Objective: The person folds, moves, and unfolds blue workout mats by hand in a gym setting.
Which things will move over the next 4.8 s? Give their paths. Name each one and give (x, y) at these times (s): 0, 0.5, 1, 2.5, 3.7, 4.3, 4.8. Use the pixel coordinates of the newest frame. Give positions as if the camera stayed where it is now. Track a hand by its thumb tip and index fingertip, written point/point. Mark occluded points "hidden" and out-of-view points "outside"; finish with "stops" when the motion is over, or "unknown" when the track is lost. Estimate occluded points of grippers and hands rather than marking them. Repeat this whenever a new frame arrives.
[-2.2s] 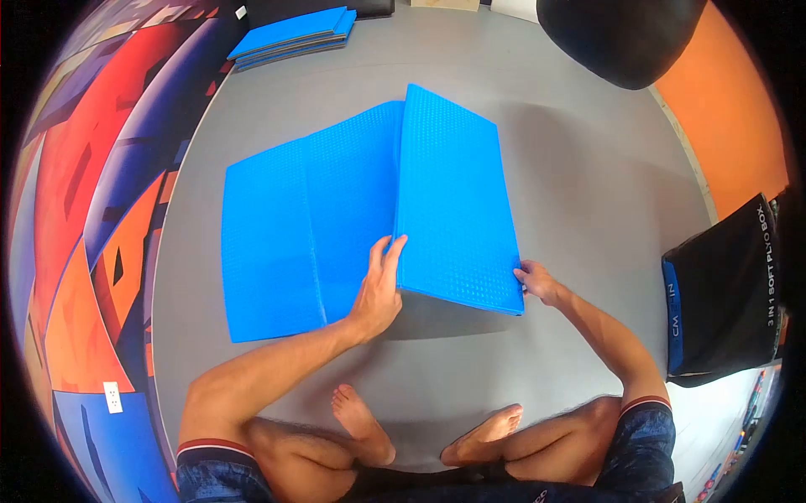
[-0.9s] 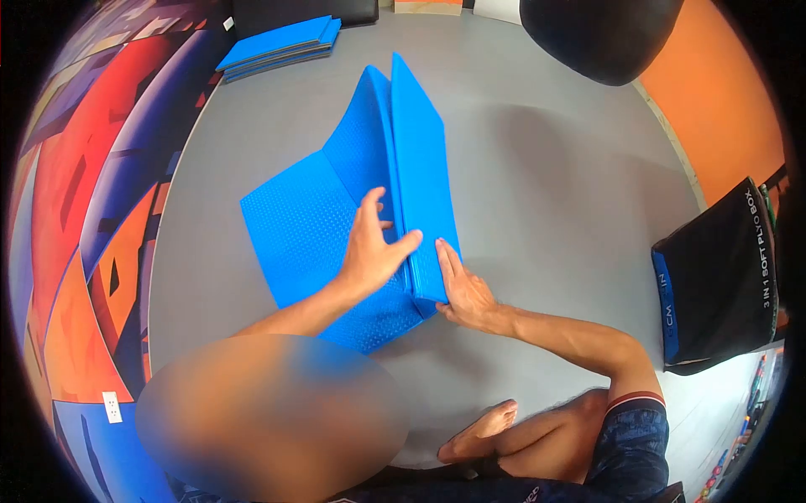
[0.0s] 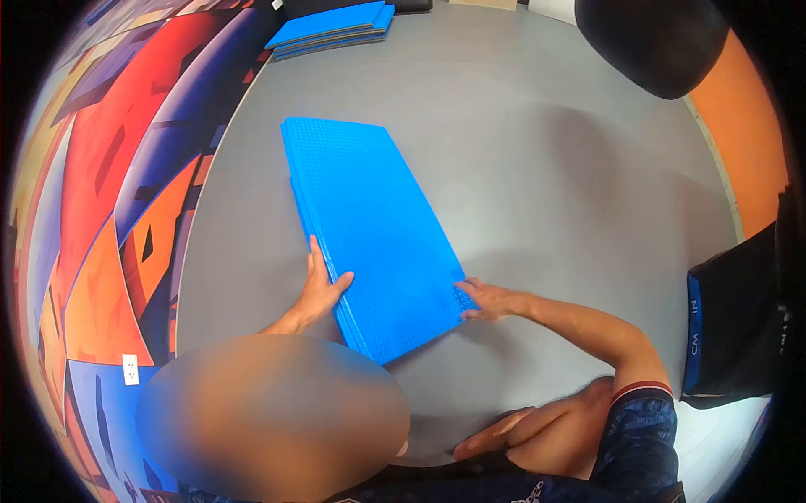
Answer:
blue folding workout mat: (375, 235) (392, 253) (414, 262) (490, 276) (492, 242) (524, 153) hidden
left hand: (349, 274)/(308, 236) (357, 307)/(339, 286) (383, 321)/(375, 316) (374, 258)/(353, 224) (415, 233)/(404, 193) (483, 232)/(459, 137) unknown
right hand: (462, 318)/(456, 283) (487, 303)/(483, 291) (509, 300)/(507, 292) (598, 317)/(603, 297) (566, 275)/(582, 224) (595, 258)/(591, 162) unknown

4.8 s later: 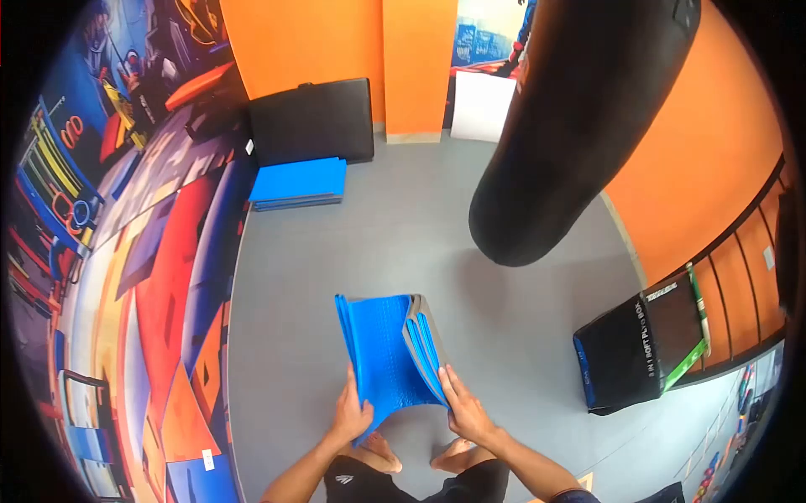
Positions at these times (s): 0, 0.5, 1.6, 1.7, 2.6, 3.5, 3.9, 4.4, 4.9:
blue folding workout mat: (390, 355) (312, 331) (279, 147) (275, 141) (279, 124) (292, 170) (294, 175) stops
left hand: (366, 403)/(347, 364) (255, 399)/(241, 362) (230, 192)/(225, 182) (227, 182)/(222, 173) (241, 137)/(240, 135) (254, 175)/(255, 175) (260, 176)/(257, 183) (261, 182)/(261, 189) (262, 173)/(258, 177)
right hand: (456, 406)/(443, 368) (427, 409)/(427, 350) (338, 141)/(347, 121) (330, 130)/(340, 113) (321, 120)/(328, 112) (331, 169)/(334, 166) (335, 164)/(345, 171) (341, 167)/(344, 176) (326, 171)/(338, 164)

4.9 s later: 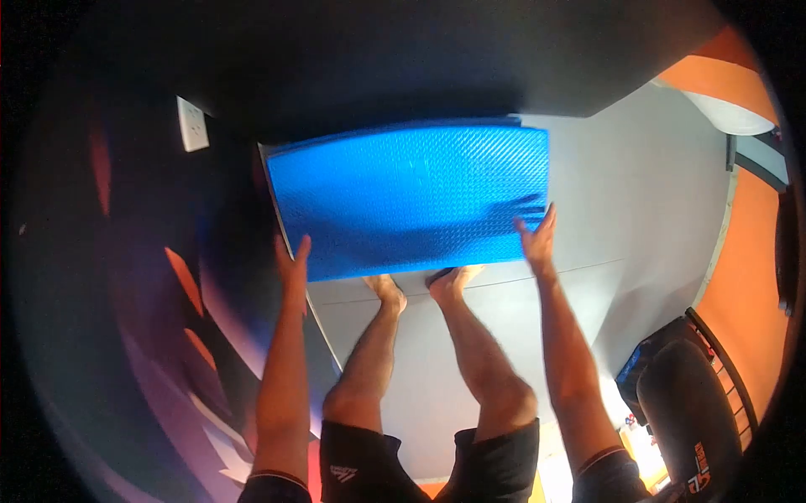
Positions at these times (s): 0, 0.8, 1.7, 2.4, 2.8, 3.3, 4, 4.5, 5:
blue folding workout mat: (413, 201) (413, 201) (413, 201) (413, 201) (413, 201) (408, 211) (413, 226) (419, 283) (415, 386)
left hand: (305, 237)/(286, 224) (316, 461)/(298, 420) (271, 438)/(261, 404) (304, 421)/(280, 389) (302, 312)/(289, 295) (307, 258)/(291, 248) (316, 284)/(300, 272) (306, 353)/(283, 331) (260, 443)/(224, 411)
right hand: (518, 217)/(551, 202) (545, 500)/(572, 457) (570, 483)/(604, 441) (570, 442)/(597, 399) (544, 300)/(557, 262) (515, 244)/(536, 224) (518, 263)/(530, 256) (541, 328)/(550, 305) (585, 435)/(605, 416)

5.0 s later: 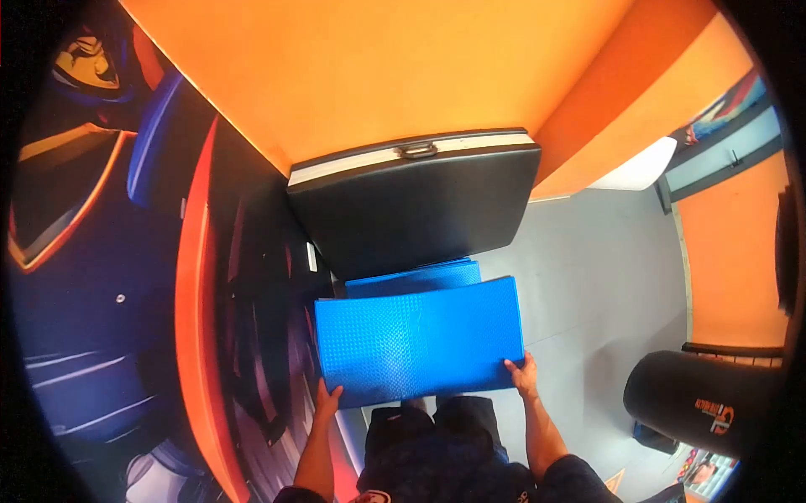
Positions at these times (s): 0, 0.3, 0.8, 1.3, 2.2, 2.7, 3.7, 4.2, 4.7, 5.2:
blue folding workout mat: (419, 342) (431, 338) (471, 360) (541, 423) (599, 495) outside outside outside outside outside
left hand: (342, 388)/(322, 376) (340, 386)/(329, 368) (361, 367)/(357, 340) (458, 364)/(463, 339) (631, 434)/(637, 422) (641, 470)/(646, 465) outside outside outside outside
right hand: (506, 360)/(515, 351) (521, 377)/(527, 369) (552, 422)/(559, 412) (578, 487)/(579, 487) outside outside outside outside outside outside

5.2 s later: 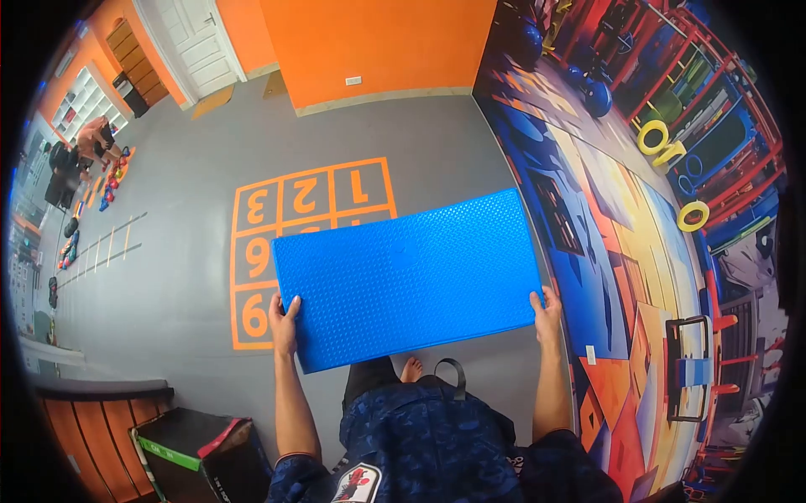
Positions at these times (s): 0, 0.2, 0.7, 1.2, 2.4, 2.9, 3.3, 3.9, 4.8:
blue folding workout mat: (407, 282) (402, 243) (377, 144) (397, 95) (403, 52) (421, 54) (426, 67) (415, 112) (413, 119)
left hand: (297, 298)/(293, 292) (301, 255)/(298, 251) (298, 150)/(296, 150) (327, 99)/(325, 97) (357, 59)/(353, 61) (380, 58)/(375, 60) (391, 72)/(386, 75) (394, 131)/(392, 130) (420, 141)/(424, 150)
right hand: (530, 293)/(533, 287) (519, 258)/(521, 255) (482, 165)/(486, 165) (478, 113)/(480, 114) (460, 48)/(465, 52) (471, 53)/(473, 57) (466, 64)/(469, 67) (440, 100)/(442, 99) (443, 127)/(435, 122)

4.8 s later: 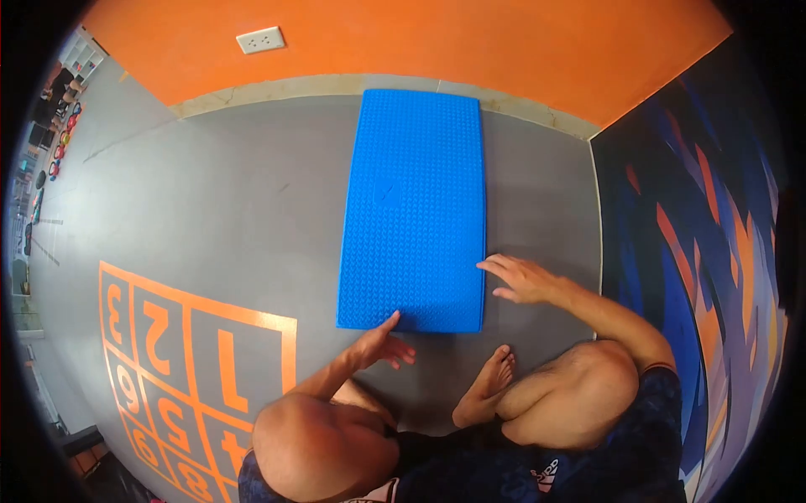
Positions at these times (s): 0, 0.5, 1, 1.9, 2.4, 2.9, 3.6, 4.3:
blue folding workout mat: (413, 207) (416, 207) (425, 213) (417, 215) (358, 199) (312, 219) (317, 221) (321, 222)
left hand: (401, 322)/(409, 337) (427, 326)/(421, 302) (400, 302)/(393, 264) (398, 324)/(399, 288) (250, 355)/(240, 313) (206, 343)/(205, 327) (226, 320)/(234, 323) (298, 327)/(294, 324)
right hand: (496, 296)/(479, 266) (465, 329)/(462, 294) (491, 306)/(492, 279) (474, 344)/(495, 280) (466, 317)/(469, 289) (485, 306)/(494, 290) (491, 306)/(499, 286) (469, 336)/(461, 315)

